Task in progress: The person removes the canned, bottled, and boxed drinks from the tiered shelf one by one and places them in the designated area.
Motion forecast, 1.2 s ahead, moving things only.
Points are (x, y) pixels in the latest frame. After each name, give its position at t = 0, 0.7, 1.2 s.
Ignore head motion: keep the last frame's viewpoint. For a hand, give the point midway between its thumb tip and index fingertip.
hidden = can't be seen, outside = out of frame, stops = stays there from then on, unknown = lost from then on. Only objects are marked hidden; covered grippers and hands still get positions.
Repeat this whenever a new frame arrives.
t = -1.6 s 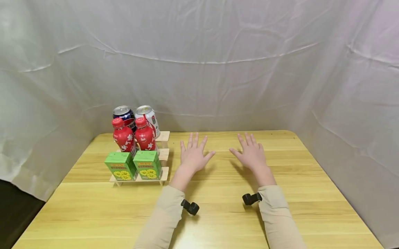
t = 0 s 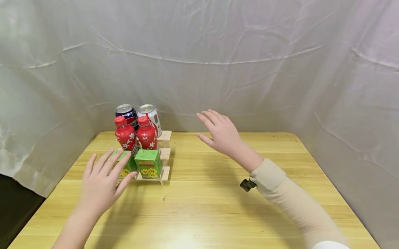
left hand: (133, 164) (107, 169) (113, 175)
right hand: (199, 125) (172, 115) (156, 112)

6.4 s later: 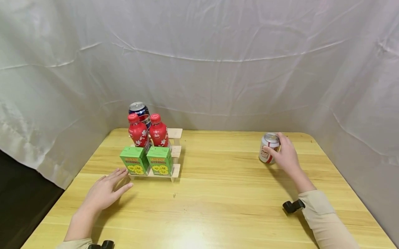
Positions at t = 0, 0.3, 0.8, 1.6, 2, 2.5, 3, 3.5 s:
right hand: (271, 140) (274, 140) (274, 137) (249, 128) (233, 125) (204, 123) (179, 119) unknown

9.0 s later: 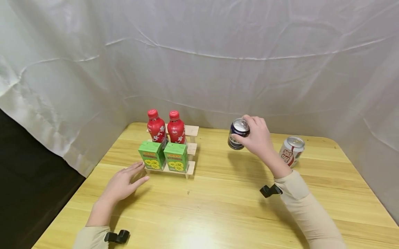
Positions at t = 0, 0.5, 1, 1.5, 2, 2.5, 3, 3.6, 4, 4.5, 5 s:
dark blue Pepsi can: (238, 133) (256, 143) (262, 149) (265, 150) stops
right hand: (238, 126) (254, 136) (259, 141) (262, 142) (261, 141) (260, 139) (252, 132) (227, 132) (213, 130) (196, 129) (181, 130)

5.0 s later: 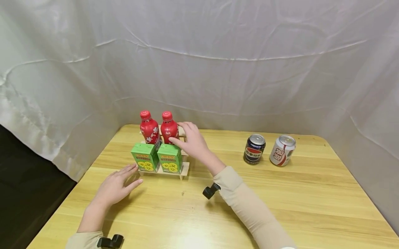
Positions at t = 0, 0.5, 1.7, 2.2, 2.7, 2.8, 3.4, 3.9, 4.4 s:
red drink bottle: (170, 129) (169, 129) (183, 133) (197, 138) (208, 144) (210, 146) (230, 153) (245, 157) (261, 159)
right hand: (174, 131) (168, 130) (182, 131) (195, 136) (206, 142) (209, 144) (228, 150) (243, 155) (261, 158)

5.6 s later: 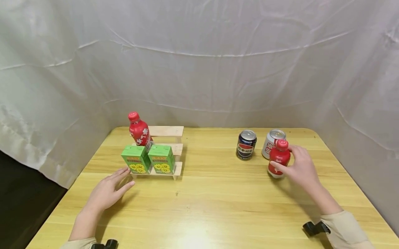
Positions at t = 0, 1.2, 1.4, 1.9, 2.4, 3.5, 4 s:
right hand: (279, 155) (285, 156) (286, 157) (288, 147) (270, 140) (205, 142) (185, 139)

